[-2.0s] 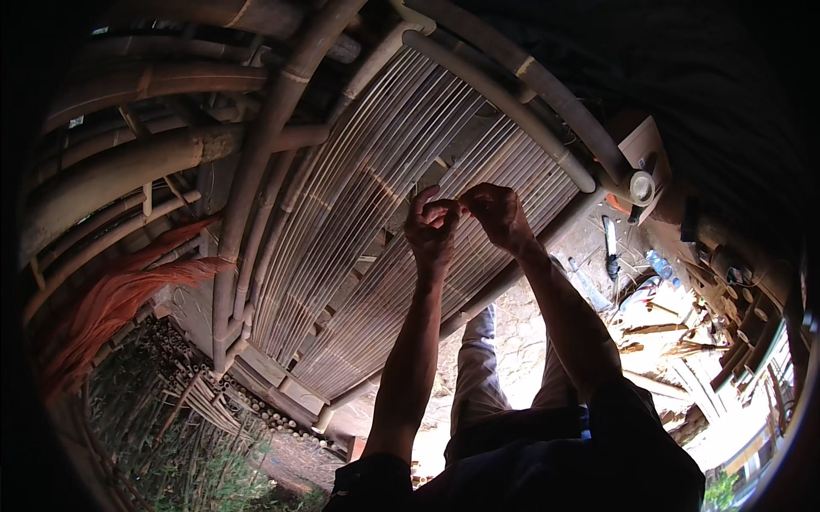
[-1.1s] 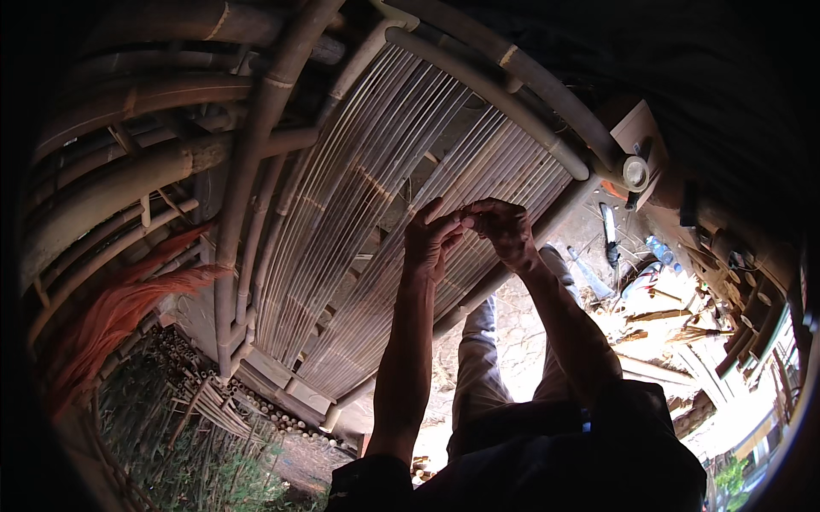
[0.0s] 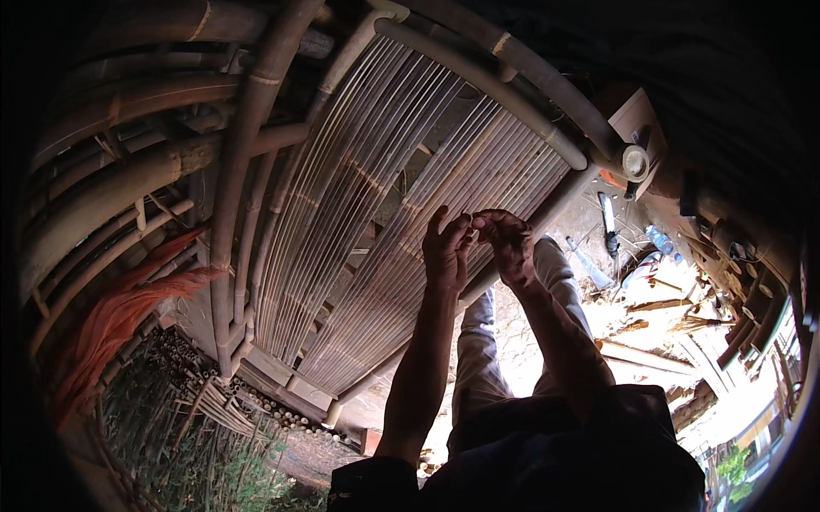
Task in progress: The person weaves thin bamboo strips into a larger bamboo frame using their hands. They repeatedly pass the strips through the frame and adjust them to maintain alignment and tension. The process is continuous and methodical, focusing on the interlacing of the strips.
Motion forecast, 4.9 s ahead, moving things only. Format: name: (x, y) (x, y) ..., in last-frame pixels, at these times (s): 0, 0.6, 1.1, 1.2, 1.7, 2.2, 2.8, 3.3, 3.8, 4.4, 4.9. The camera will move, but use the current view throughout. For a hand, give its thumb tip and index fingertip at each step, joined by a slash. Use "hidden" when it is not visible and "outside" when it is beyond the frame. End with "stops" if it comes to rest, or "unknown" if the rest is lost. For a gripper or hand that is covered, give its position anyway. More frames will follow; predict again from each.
thin bamboo binding strip: (473, 221) (490, 243) (449, 200) (446, 195) (440, 192) (437, 193) (441, 207) (450, 269) (446, 283) (451, 295) (451, 293)
left hand: (461, 220)/(447, 206) (456, 233)/(482, 246) (458, 209)/(446, 207) (452, 198)/(446, 199) (440, 194)/(444, 194) (427, 193)/(426, 188) (438, 208)/(438, 206) (441, 248)/(440, 248) (421, 256)/(423, 257) (396, 247)/(399, 244) (386, 238)/(392, 236)
right hand: (477, 225)/(477, 216) (499, 244)/(498, 241) (457, 207)/(450, 201) (457, 189)/(447, 190) (445, 183)/(445, 185) (452, 192)/(448, 193) (465, 208)/(467, 189) (457, 289)/(474, 300) (469, 285)/(479, 279) (585, 371)/(587, 372) (597, 383)/(597, 389)

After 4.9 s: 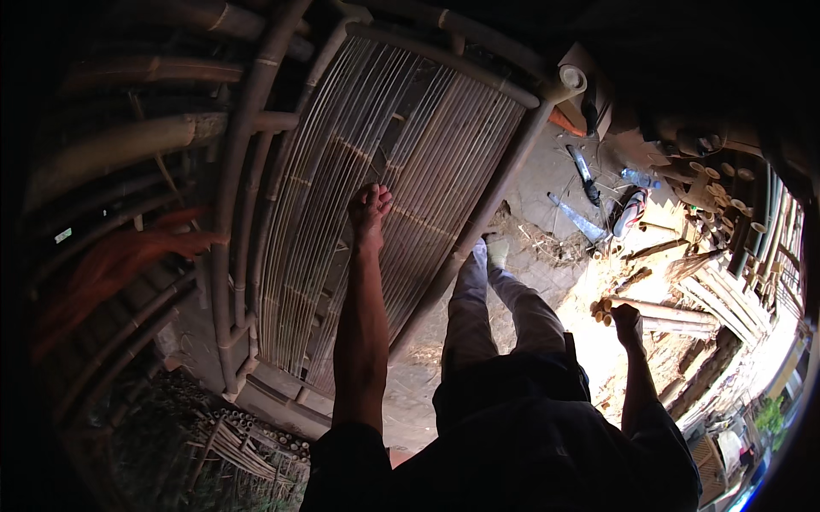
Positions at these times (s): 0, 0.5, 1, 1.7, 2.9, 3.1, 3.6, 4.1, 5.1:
thin bamboo binding strip: (442, 230) (424, 224) (413, 224) (414, 163) (472, 173) (479, 170) (473, 167) (498, 180) (429, 220)
left hand: (374, 185)/(379, 186) (361, 162)/(369, 160) (380, 193)/(382, 193) (411, 168)/(409, 168) (453, 151)/(461, 157) (467, 162)/(475, 160) (455, 169)/(462, 165) (469, 173)/(485, 175) (358, 218)/(368, 218)
right hand: (613, 310)/(615, 317) (477, 262)/(478, 251) (448, 231)/(447, 233) (417, 165)/(418, 164) (483, 177)/(485, 171) (479, 188)/(478, 179) (496, 145)/(493, 138) (515, 194)/(522, 184) (768, 203)/(768, 202)

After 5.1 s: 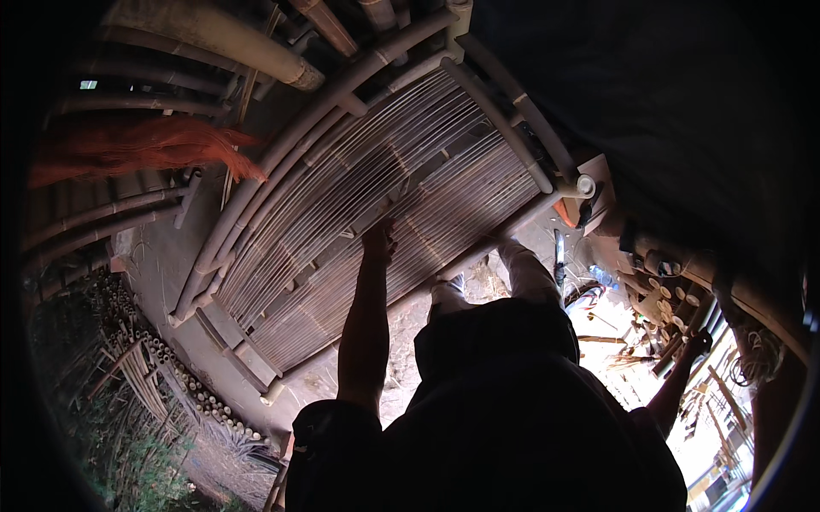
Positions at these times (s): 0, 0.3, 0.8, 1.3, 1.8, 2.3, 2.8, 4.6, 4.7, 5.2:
thin bamboo binding strip: (429, 246) (424, 250) (433, 226) (415, 219) (452, 237) (470, 209) (474, 188) (435, 179) (415, 179) (412, 202)
left hand: (376, 222)/(384, 225) (394, 211)/(401, 212) (402, 216)/(409, 221) (358, 205)/(354, 192) (446, 252)/(445, 241) (458, 198)/(459, 191) (461, 174)/(467, 175) (427, 138)/(431, 143) (412, 150)/(416, 151) (405, 170)/(410, 171)
right hand: (695, 315)/(695, 314) (654, 302)/(664, 296) (463, 233)/(469, 234) (632, 245)/(629, 244) (471, 204)/(461, 209) (491, 212)/(485, 217) (482, 192)/(481, 197) (441, 231)/(441, 223) (410, 218)/(414, 213) (413, 227)/(416, 226)

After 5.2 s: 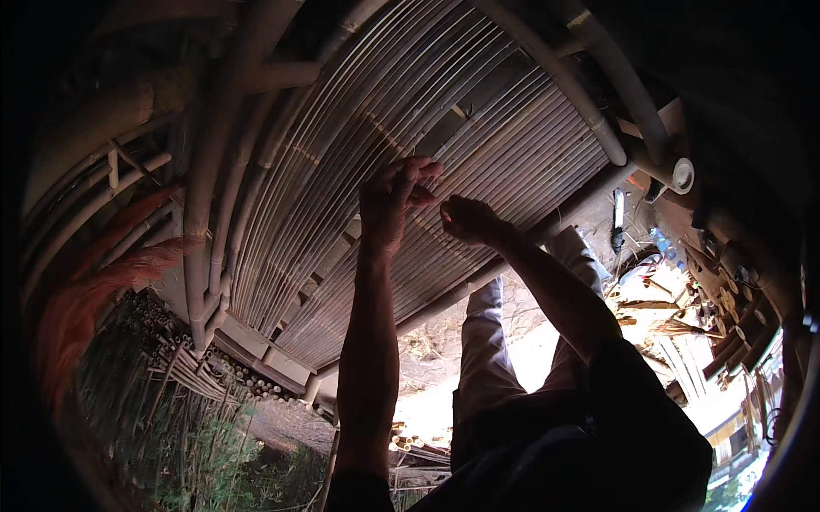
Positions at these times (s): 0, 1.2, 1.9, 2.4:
thin bamboo binding strip: (437, 198) (507, 171) (513, 175) (521, 188)
left hand: (414, 165)/(425, 158) (499, 176)/(508, 178) (510, 178)/(516, 187) (504, 177)/(512, 207)
right hand: (445, 223)/(450, 219) (518, 173)/(513, 158) (523, 173)/(520, 171) (535, 174)/(536, 170)

